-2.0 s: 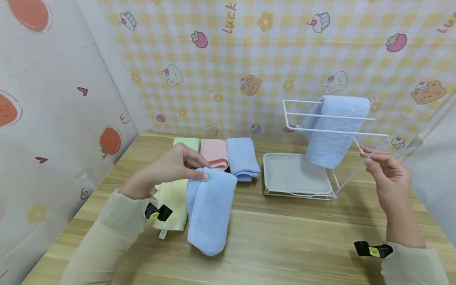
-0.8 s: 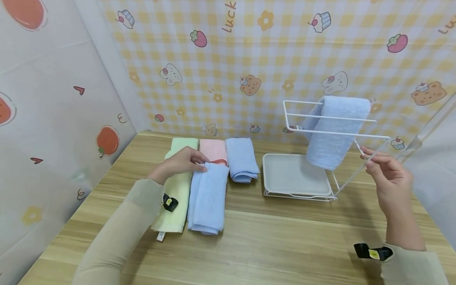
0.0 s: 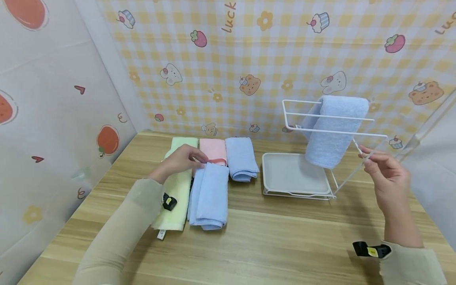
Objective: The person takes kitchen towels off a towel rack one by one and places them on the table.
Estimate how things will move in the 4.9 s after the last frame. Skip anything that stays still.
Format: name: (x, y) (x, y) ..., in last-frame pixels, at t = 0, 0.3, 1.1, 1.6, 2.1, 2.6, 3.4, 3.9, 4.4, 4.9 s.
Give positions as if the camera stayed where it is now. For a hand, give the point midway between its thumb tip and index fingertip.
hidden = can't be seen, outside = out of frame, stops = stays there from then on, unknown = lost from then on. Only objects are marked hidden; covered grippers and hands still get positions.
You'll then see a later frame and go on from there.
left hand: (202, 164) (202, 157) (228, 126) (248, 97) (283, 86) (323, 87) (340, 97) (336, 101) (329, 105) (325, 105)

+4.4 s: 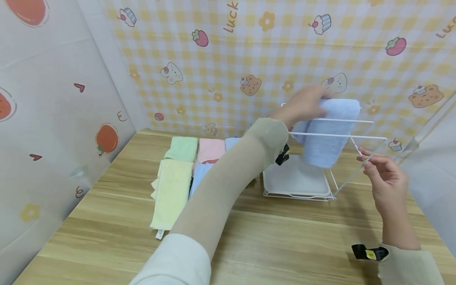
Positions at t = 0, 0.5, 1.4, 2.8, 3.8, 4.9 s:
light blue towel: (328, 131) (327, 132) (327, 128) (324, 115) (305, 99) (283, 88)
left hand: (330, 107) (326, 106) (329, 100) (318, 87) (288, 75) (247, 80)

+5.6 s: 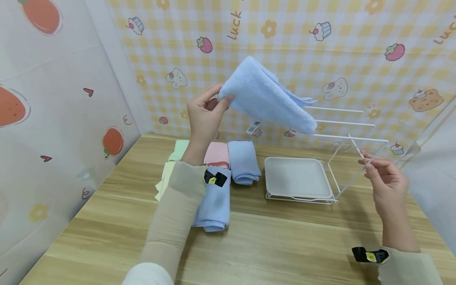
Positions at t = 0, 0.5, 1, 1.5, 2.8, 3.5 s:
light blue towel: (267, 97) (254, 109) (250, 137) (254, 169) (257, 211) (249, 205)
left hand: (228, 90) (215, 99) (221, 115) (232, 143) (244, 179) (236, 174)

